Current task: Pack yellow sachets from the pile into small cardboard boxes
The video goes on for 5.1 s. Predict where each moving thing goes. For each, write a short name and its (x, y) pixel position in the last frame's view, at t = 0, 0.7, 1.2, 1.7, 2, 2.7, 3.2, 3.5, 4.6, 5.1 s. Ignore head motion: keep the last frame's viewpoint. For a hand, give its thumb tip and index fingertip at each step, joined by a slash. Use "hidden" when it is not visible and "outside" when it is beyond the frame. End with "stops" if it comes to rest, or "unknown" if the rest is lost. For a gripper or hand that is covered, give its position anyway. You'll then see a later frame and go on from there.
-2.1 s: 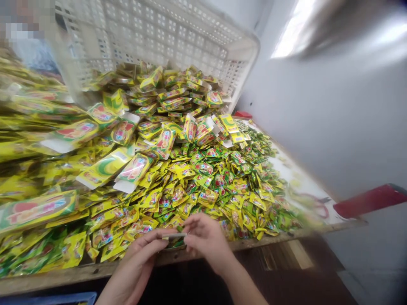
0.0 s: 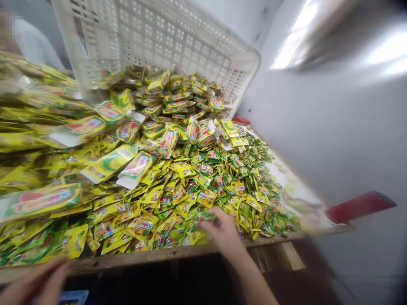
small yellow-green cardboard box: (137, 169) (137, 169) (133, 169) (158, 198) (178, 221) (174, 233) (177, 230) (178, 227) (172, 228) hidden
bunch of yellow-green sachets: (205, 219) (213, 202) (203, 211) (206, 209) (197, 212) (177, 224) hidden hidden hidden hidden
right hand: (200, 221)/(202, 217) (209, 204)/(213, 192) (201, 214)/(200, 210) (202, 211)/(202, 206) (196, 215)/(194, 208) (183, 222)/(180, 222) (188, 220)/(187, 218) (182, 221)/(178, 216) (232, 199)/(232, 193) (243, 205)/(244, 194)

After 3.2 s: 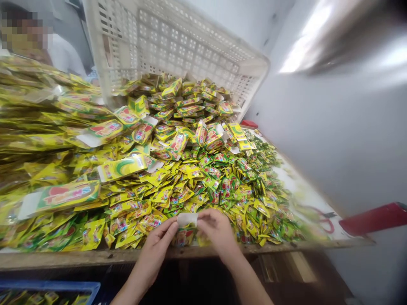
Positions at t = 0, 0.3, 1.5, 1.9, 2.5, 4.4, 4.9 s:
bunch of yellow-green sachets: hidden hidden hidden (254, 204) (231, 231) (218, 234) hidden
right hand: (198, 219)/(197, 218) (192, 220)/(188, 215) (241, 201)/(241, 195) (252, 208)/(253, 197) (230, 229)/(229, 229) (210, 238)/(209, 235) unknown

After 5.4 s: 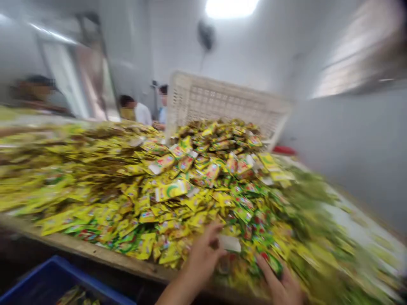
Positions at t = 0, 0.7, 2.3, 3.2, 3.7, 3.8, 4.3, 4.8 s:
small yellow-green cardboard box: (225, 252) (236, 267) (244, 273) (228, 267) hidden hidden hidden hidden
bunch of yellow sachets: hidden hidden hidden hidden (315, 243) (314, 243) (228, 258) (230, 256)
left hand: (223, 250)/(221, 226) (243, 265)/(243, 249) (242, 269)/(239, 263) (241, 270)/(243, 258) unknown

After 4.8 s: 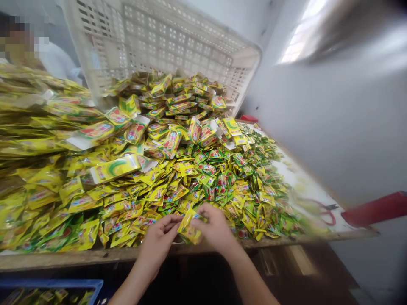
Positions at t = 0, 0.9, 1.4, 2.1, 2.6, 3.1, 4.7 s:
small yellow-green cardboard box: (115, 169) (123, 168) (154, 210) (195, 222) (195, 225) (193, 230) (198, 229)
bunch of yellow sachets: (191, 225) (195, 237) (215, 220) (218, 208) (204, 217) hidden hidden
left hand: (186, 222)/(186, 220) (118, 175)/(116, 159) (150, 211)/(142, 212) (197, 222)/(197, 212) (198, 226)/(200, 213) (200, 232)/(201, 222) (194, 227)/(198, 219)
right hand: (193, 224)/(197, 220) (196, 242)/(193, 241) (209, 223)/(213, 218) (217, 211)/(216, 205) (204, 219)/(199, 216) (202, 224)/(200, 228) (201, 223)/(201, 219)

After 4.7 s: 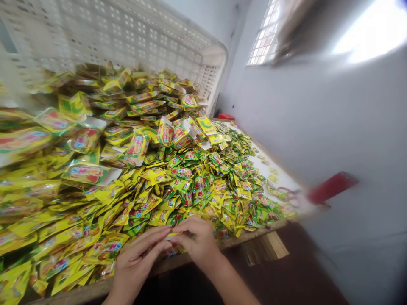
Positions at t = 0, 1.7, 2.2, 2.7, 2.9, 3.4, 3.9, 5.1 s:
small yellow-green cardboard box: (116, 156) (116, 156) (114, 158) (112, 186) (116, 179) (162, 234) (152, 242) (149, 258)
bunch of yellow-green sachets: hidden (199, 181) (212, 187) (185, 222) (182, 223) (177, 216) (157, 228) hidden
left hand: (166, 243)/(170, 233) (93, 186)/(92, 182) (132, 165)/(126, 154) (110, 193)/(94, 197) (129, 186)/(109, 183) (165, 238)/(166, 231) (160, 245)/(159, 231) (140, 253)/(151, 236)
right hand: (173, 238)/(173, 233) (202, 186)/(201, 178) (210, 188)/(211, 183) (181, 226)/(180, 219) (178, 227)/(180, 223) (174, 216)/(172, 210) (163, 231)/(156, 224) (151, 248)/(158, 242)

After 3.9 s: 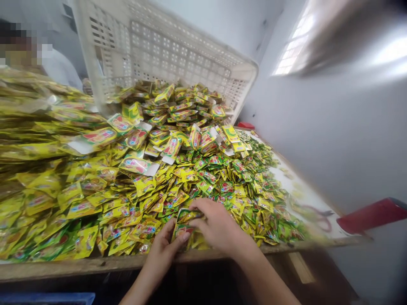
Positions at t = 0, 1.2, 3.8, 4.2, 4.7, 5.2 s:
small yellow-green cardboard box: (184, 227) (182, 239) hidden hidden hidden hidden
small yellow-green cardboard box: (172, 147) (172, 147) (172, 147) (171, 143) (180, 230) (190, 226)
bunch of yellow-green sachets: hidden hidden (234, 207) (251, 215) (197, 223) (202, 209)
left hand: (189, 232)/(187, 220) (176, 234)/(183, 222) unknown
right hand: (194, 219)/(189, 212) (184, 232)/(188, 229) (236, 211)/(238, 209) (248, 215)/(247, 210) (196, 222)/(197, 215) (204, 215)/(202, 208)

